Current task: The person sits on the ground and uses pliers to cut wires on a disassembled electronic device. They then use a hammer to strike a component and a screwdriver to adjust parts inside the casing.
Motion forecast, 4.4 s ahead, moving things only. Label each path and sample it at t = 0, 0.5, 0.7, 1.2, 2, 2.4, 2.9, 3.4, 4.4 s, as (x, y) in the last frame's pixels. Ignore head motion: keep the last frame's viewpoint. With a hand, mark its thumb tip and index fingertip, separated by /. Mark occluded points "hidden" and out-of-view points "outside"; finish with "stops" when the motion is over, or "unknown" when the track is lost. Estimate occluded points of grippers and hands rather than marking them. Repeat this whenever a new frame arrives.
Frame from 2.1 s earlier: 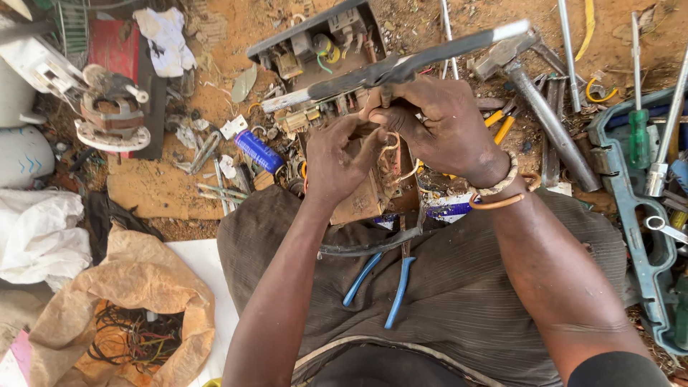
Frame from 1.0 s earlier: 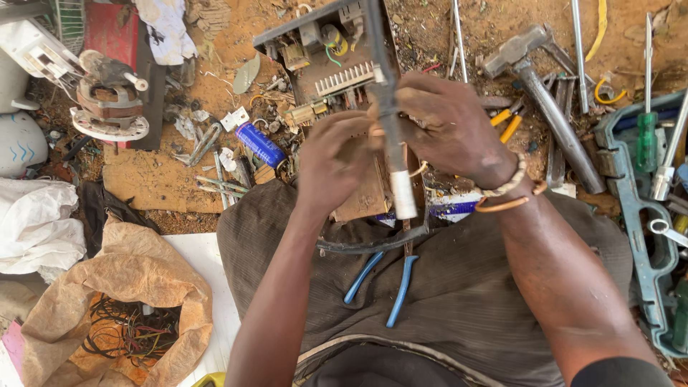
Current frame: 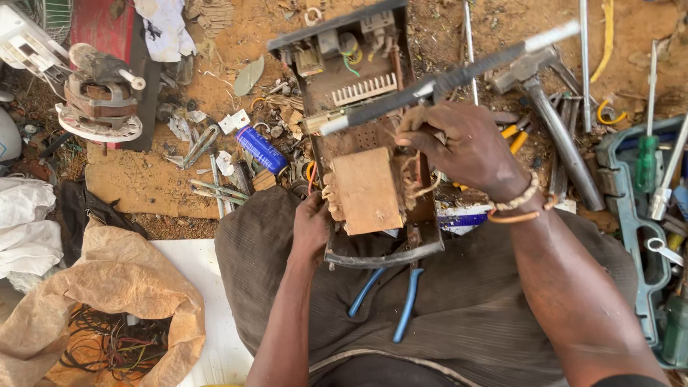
black-taped T-handle socket wrench: (435, 87) (424, 104) (407, 108) (358, 144) (327, 192) (287, 224) (267, 232) (265, 231) (255, 235)
left hand: (332, 201)/(339, 194) (326, 209)/(327, 202) (314, 199)/(314, 189) (410, 176)/(347, 141) (356, 208)/(319, 171) (318, 241)/(279, 215) (291, 250)/(262, 228) (269, 242)/(246, 227) (236, 231)/(237, 181)
right hand: (401, 140)/(402, 130) (393, 153)/(402, 135) (389, 157)/(397, 138) (427, 138)/(433, 138) (415, 198)/(428, 182) (396, 214)/(436, 188) (414, 174)/(420, 150) (415, 174)/(402, 158) (433, 160)/(403, 152)

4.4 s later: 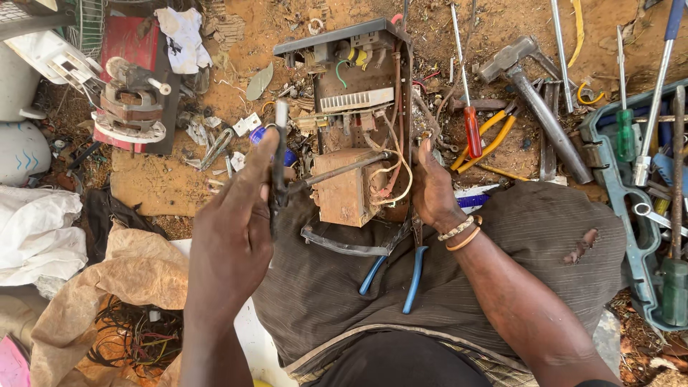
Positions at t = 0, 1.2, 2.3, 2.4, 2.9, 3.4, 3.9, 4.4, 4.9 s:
black-taped T-handle socket wrench: (281, 190) (299, 193) (306, 182) (307, 174) (295, 169) (306, 175) (308, 168) (231, 199) (311, 140)
left hand: (264, 189)/(265, 142) (349, 182)/(343, 167) (365, 168)/(363, 151) (360, 164)/(340, 149) (365, 163)/(361, 146) (363, 164)/(365, 157) (363, 164)/(356, 149) (309, 168)/(299, 163) (314, 158)/(309, 147)
right hand: (430, 145)/(403, 143) (430, 145)/(400, 145) (408, 154)/(402, 151) stops

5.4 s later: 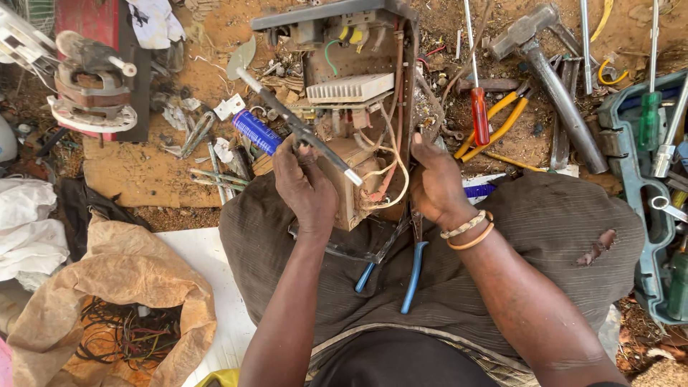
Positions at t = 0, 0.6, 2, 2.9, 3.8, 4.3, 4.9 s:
black-taped T-handle socket wrench: (302, 131) (309, 131) (311, 128) (311, 127) (311, 126) (255, 163) (305, 133)
open electronic device casing with transformer: (357, 123) (366, 121) (370, 117) (371, 115) (373, 115) (360, 116) (353, 118)
left hand: (304, 148)/(301, 138) (307, 148)/(304, 137) (310, 145)/(309, 136) (310, 143)/(310, 137) (310, 144)/(309, 137) (265, 160)/(264, 145) (304, 144)/(303, 135)
right hand: (418, 144)/(403, 137) (409, 148)/(403, 136) (412, 147)/(405, 137) (411, 146)/(406, 139) (418, 143)/(412, 136) (412, 141)/(398, 142) (422, 131)/(395, 128)

